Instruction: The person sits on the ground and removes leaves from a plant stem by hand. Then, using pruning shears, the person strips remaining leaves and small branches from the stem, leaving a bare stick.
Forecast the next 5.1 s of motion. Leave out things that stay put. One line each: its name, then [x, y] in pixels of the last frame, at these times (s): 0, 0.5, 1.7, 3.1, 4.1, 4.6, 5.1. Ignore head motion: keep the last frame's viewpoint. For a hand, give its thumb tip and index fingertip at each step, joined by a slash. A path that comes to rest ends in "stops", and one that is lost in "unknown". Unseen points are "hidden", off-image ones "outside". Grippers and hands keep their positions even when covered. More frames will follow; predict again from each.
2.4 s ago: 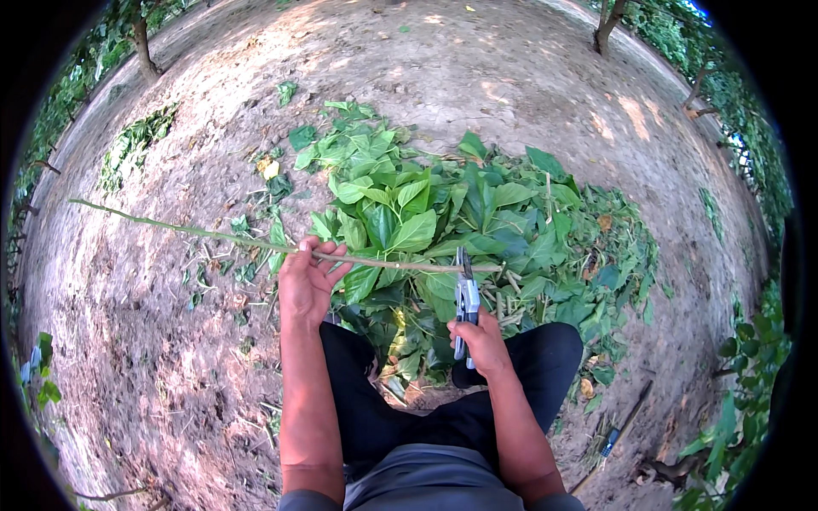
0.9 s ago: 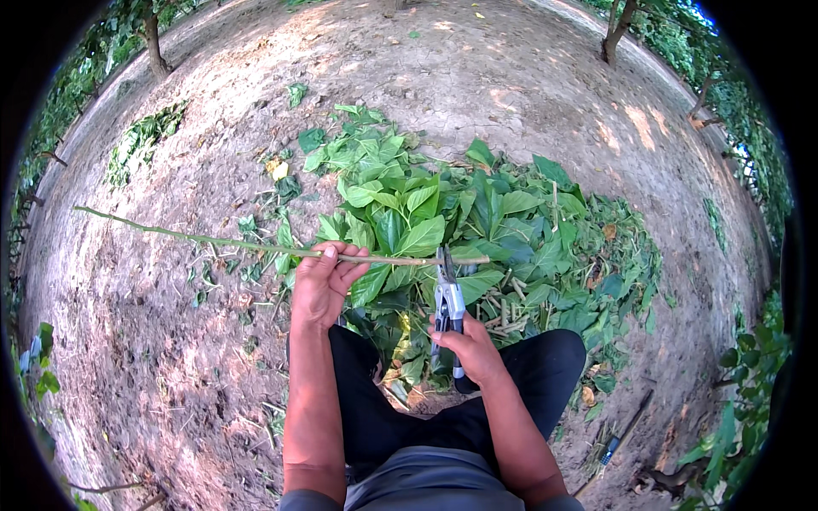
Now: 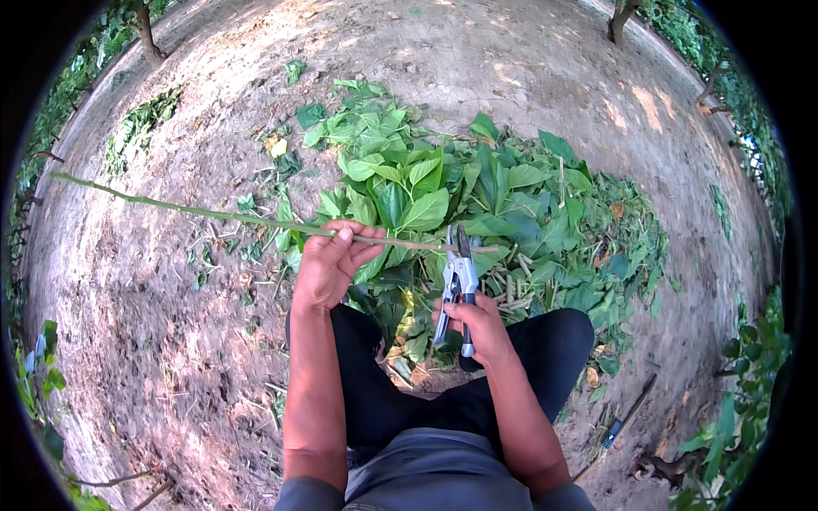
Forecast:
long green plant stem: [272, 222] [292, 216] [276, 221] [279, 222] [315, 227] [294, 231] [295, 228]
silver and black pruning shears: [460, 280] [469, 283] [473, 289] [438, 285] [472, 281] [471, 289] [445, 290]
left hand: [346, 229]/[358, 227] [321, 219]/[338, 213] [322, 219]/[335, 220] [327, 218]/[340, 219] [318, 220]/[333, 219] [311, 220]/[325, 218] [319, 220]/[334, 218]
right hand: [451, 307]/[445, 299] [457, 305]/[456, 298] [460, 313]/[465, 310] [429, 317]/[428, 314] [456, 302]/[462, 302] [457, 317]/[459, 312] [436, 326]/[432, 313]

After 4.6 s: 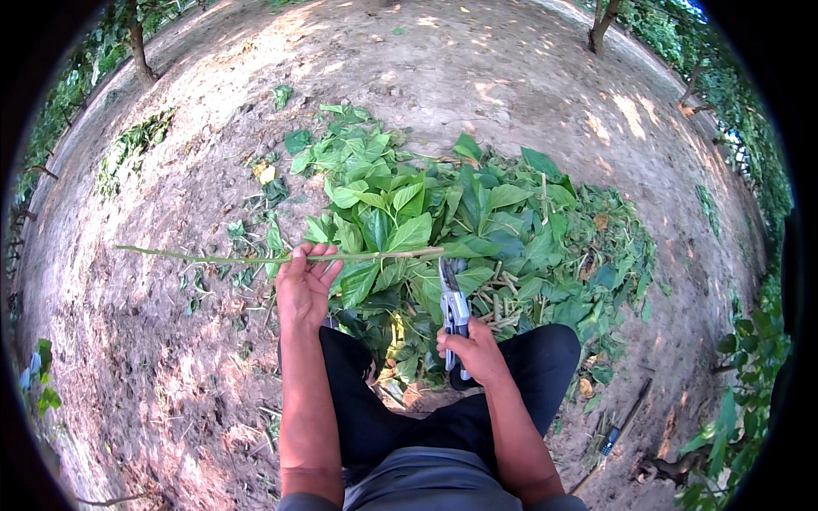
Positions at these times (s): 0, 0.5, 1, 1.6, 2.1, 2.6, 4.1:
long green plant stem: [281, 261] [282, 258] [282, 257] [283, 256] [290, 255] [314, 259] [293, 257]
silver and black pruning shears: [454, 310] [428, 313] [427, 302] [429, 300] [438, 300] [455, 298] [462, 304]
left hand: [297, 249]/[310, 247] [305, 250]/[319, 247] [316, 250]/[330, 251] [323, 252]/[336, 252] [316, 250]/[330, 246] [310, 250]/[320, 244] [305, 248]/[314, 245]
right hand: [441, 339]/[443, 333] [421, 347]/[417, 335] [416, 333]/[413, 320] [417, 332]/[414, 319] [429, 328]/[426, 317] [443, 324]/[447, 321] [449, 331]/[448, 322]

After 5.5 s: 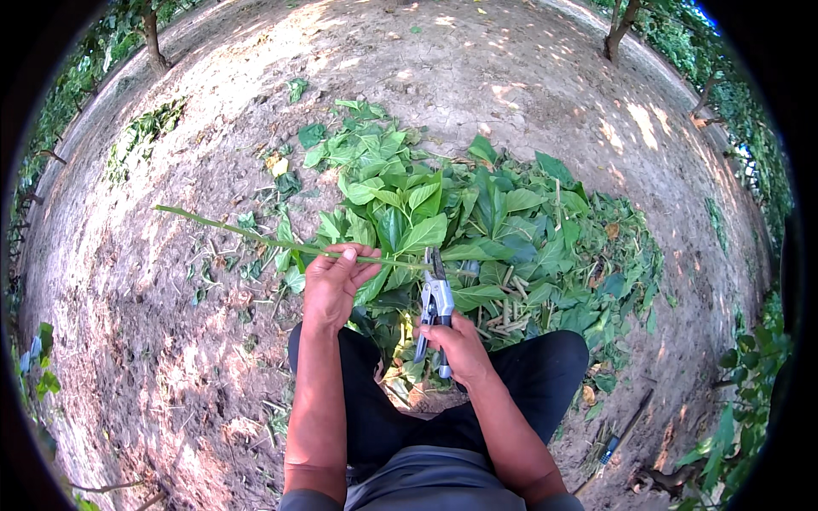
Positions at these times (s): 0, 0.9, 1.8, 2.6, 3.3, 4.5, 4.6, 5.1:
long green plant stem: [294, 247] [293, 247] [297, 247] [331, 252] [310, 252] [362, 259] [365, 260] [353, 258]
silver and black pruning shears: [437, 301] [440, 303] [438, 300] [464, 299] [462, 309] [455, 304] [456, 303] [462, 304]
left hand: [348, 250]/[358, 247] [346, 248]/[356, 246] [354, 251]/[362, 248] [339, 245]/[351, 241] [333, 243]/[344, 241] [352, 251]/[365, 250] stops
right hand: [425, 328]/[421, 320] [424, 341]/[420, 326] [422, 337]/[418, 324] [448, 328]/[452, 322] [450, 346]/[450, 331] [441, 339]/[445, 328] [444, 337]/[449, 329] [450, 335]/[459, 329]

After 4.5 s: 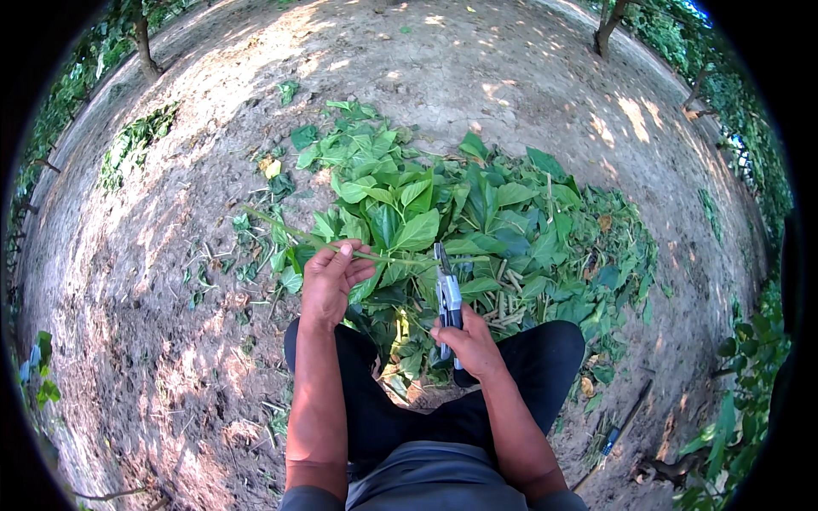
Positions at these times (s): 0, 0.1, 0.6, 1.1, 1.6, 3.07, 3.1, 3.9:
long green plant stem: [355, 254] [358, 255] [347, 254] [340, 250] [332, 249] [350, 250] [350, 249] hidden
silver and black pruning shears: [449, 296] [450, 295] [456, 296] [436, 306] [430, 299] [431, 305] [428, 305] [422, 293]
right hand: [436, 331]/[440, 320] [439, 329]/[443, 321] [445, 327]/[453, 321] [430, 346]/[430, 321] [420, 337]/[424, 323] [424, 344]/[425, 325] [423, 344]/[423, 324] [414, 328]/[416, 320]

